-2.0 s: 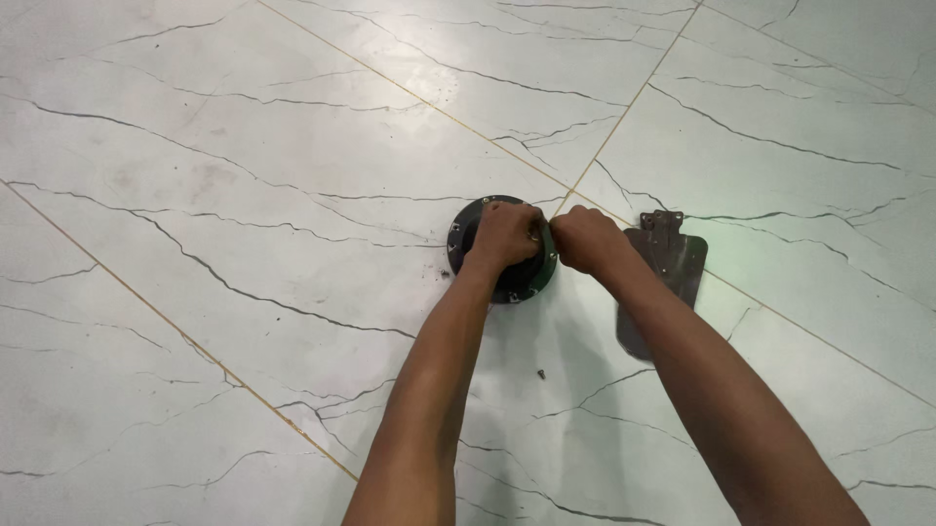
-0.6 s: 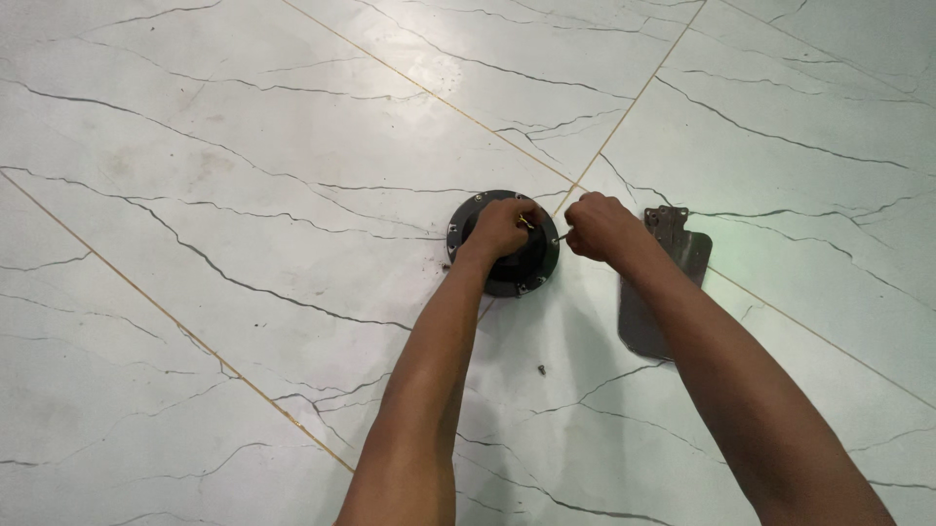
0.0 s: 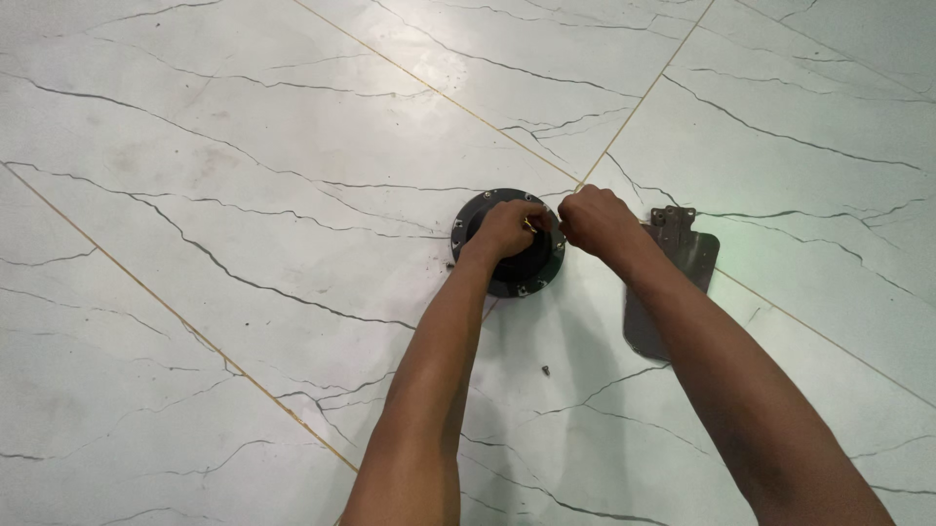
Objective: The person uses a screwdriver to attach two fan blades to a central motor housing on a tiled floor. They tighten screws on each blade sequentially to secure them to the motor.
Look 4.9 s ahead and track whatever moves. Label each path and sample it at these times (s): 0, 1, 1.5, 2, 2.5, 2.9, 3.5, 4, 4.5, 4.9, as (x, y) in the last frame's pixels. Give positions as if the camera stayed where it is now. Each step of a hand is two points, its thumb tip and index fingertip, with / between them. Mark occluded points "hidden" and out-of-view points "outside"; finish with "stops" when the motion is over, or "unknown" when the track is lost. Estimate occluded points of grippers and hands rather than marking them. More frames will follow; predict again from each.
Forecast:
left hand: (521, 232)/(549, 225) (534, 237)/(560, 221) (535, 232)/(550, 217) (535, 232)/(547, 213) (537, 236)/(546, 223) (528, 242)/(543, 229) (537, 236)/(550, 213) (550, 233)/(561, 216) (514, 228)/(528, 208) (527, 233)/(499, 182)
right hand: (569, 227)/(574, 223) (581, 249)/(586, 248) (584, 253)/(590, 255) (565, 251)/(588, 254) (568, 243)/(574, 238) (569, 241)/(574, 240) (572, 256)/(581, 254) (563, 253)/(577, 249) (568, 242)/(586, 249) (584, 243)/(588, 267)

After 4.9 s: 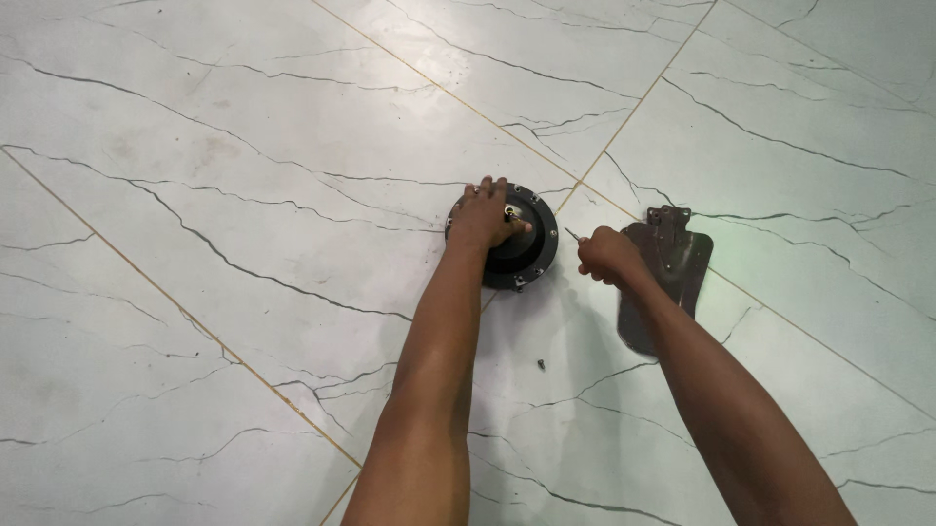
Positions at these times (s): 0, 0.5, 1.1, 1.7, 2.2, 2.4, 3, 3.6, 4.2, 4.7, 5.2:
dark brown fan blade: (665, 283) (665, 283) (665, 283) (665, 283) (667, 289) (672, 289) (665, 284) (626, 284) (606, 292) (602, 297) (597, 293)
small screwdriver: (582, 243) (570, 275) (537, 333) (559, 290) (642, 251) (680, 254) (700, 259) (655, 236) (601, 239) (586, 235) (570, 245)
small dark screw: (569, 236) (598, 227) stops
left hand: (527, 231)/(500, 180) (521, 226)/(490, 202) (518, 227)/(484, 195) (541, 200)/(516, 176) (601, 243)/(602, 235) (606, 264)/(606, 257) (640, 272)/(611, 266) (586, 262)/(583, 273) (556, 278)/(547, 289) (546, 289)/(527, 301) (516, 231)/(523, 210)
right hand: (583, 242)/(587, 265) (569, 294)/(575, 299) (539, 367)/(552, 357) (561, 310)/(567, 303) (624, 264)/(628, 256) (665, 255)/(668, 253) (676, 260)/(682, 267) (630, 233)/(635, 238) (590, 242)/(596, 244) (580, 235)/(580, 250) (546, 279)/(571, 248)

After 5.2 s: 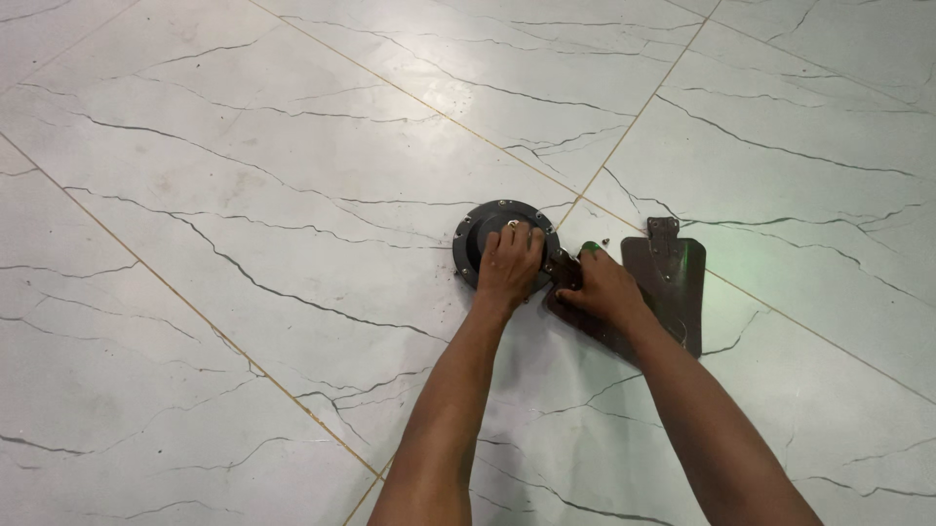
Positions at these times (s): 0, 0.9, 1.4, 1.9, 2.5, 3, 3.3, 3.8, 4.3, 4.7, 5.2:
dark brown fan blade: (608, 305) (600, 314) (610, 314) (613, 314) (611, 315) (606, 322) stops
small screwdriver: (581, 262) (561, 267) (568, 277) (562, 281) (561, 283) (574, 274) (598, 265) (591, 261) (595, 268) (604, 266) (610, 269)
left hand: (528, 250)/(533, 230) (517, 247)/(488, 216) (507, 250)/(505, 218) (535, 286)/(504, 215) (543, 284)/(509, 215) stops
right hand: (559, 295)/(582, 264) (540, 299)/(565, 271) (558, 299)/(572, 286) (550, 295)/(562, 284) (543, 297)/(559, 286) (555, 283)/(569, 267) (588, 267)/(597, 273) (580, 266)/(586, 262) (587, 274)/(599, 272) (599, 271)/(610, 272) (561, 276)/(564, 268)

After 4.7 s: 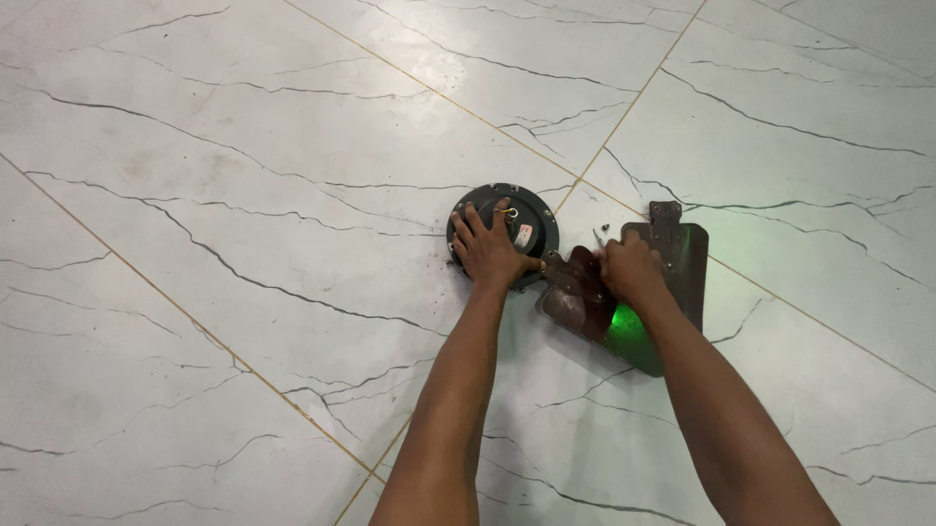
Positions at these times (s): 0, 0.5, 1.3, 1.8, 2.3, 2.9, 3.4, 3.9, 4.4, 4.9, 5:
right hand: (600, 255)/(611, 255) (561, 261)/(564, 252) (566, 255)/(555, 245) (563, 259)/(550, 250) (558, 250)/(557, 247) (561, 255)/(556, 249) (564, 253)/(552, 247) (564, 257)/(552, 248) (556, 258)/(548, 252) stops

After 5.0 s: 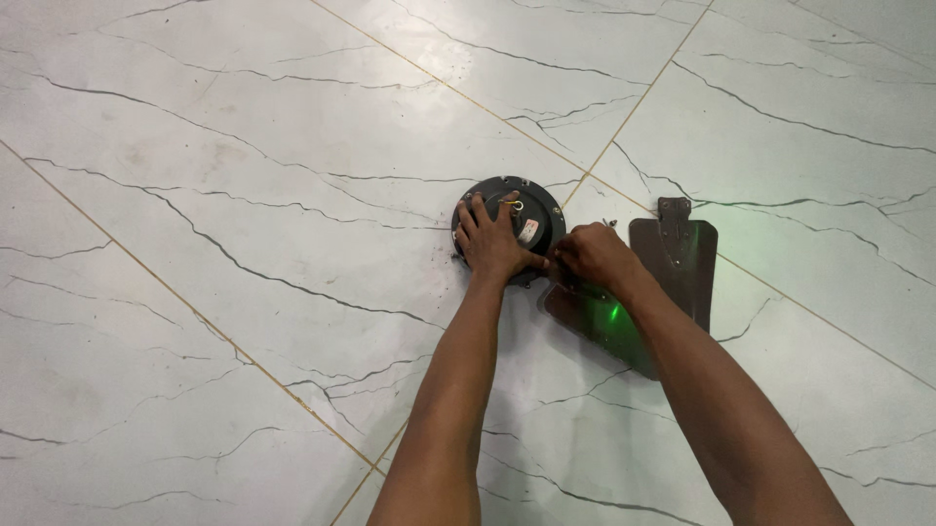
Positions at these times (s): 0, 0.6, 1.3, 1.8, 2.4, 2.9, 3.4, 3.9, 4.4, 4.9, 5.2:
right hand: (561, 254)/(555, 250) (560, 254)/(556, 238) (556, 253)/(561, 247) (558, 254)/(557, 244) (557, 254)/(565, 249) (560, 256)/(559, 248) (555, 254)/(565, 252) (559, 255)/(565, 252) (630, 242)/(626, 232) (629, 259)/(633, 244) (615, 238)/(611, 236)

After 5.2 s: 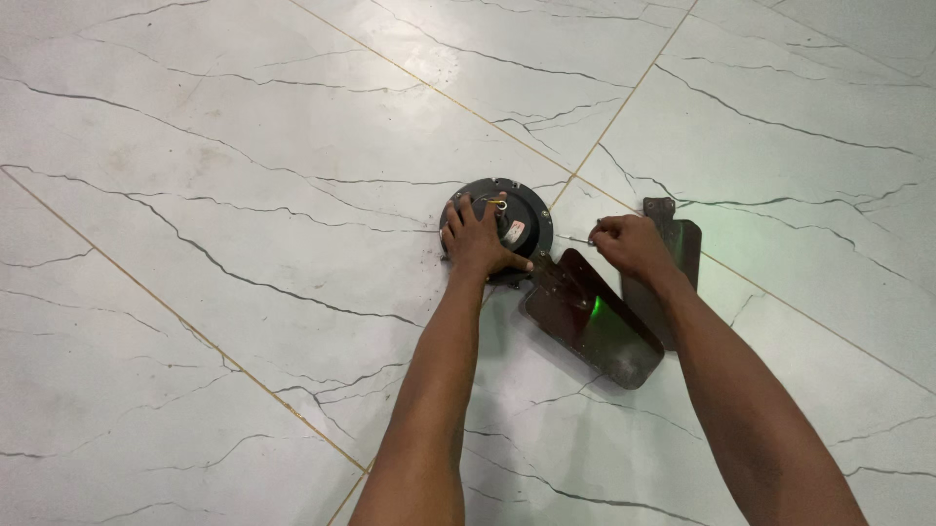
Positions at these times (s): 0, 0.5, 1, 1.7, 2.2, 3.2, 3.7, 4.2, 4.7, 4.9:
dark brown fan blade: (589, 316) (589, 316) (589, 316) (589, 316) (579, 327) stops
small screwdriver: (594, 243) (575, 252) (559, 251) (546, 253) hidden hidden hidden hidden hidden hidden
left hand: (529, 273)/(498, 195) (527, 274)/(498, 194) (527, 273)/(499, 194) (527, 274)/(502, 195) (528, 272)/(516, 196) (536, 257)/(531, 252) (538, 259)/(530, 254) (528, 257)/(527, 247) (541, 256)/(529, 249) (542, 255)/(532, 249)
right hand: (597, 236)/(593, 235) (583, 252)/(578, 246) (564, 254)/(571, 250) (554, 261)/(562, 252) (540, 265)/(552, 247) (542, 255)/(552, 243) (547, 260)/(556, 245) (553, 264)/(559, 251) (551, 259)/(561, 249) (553, 261)/(562, 243)

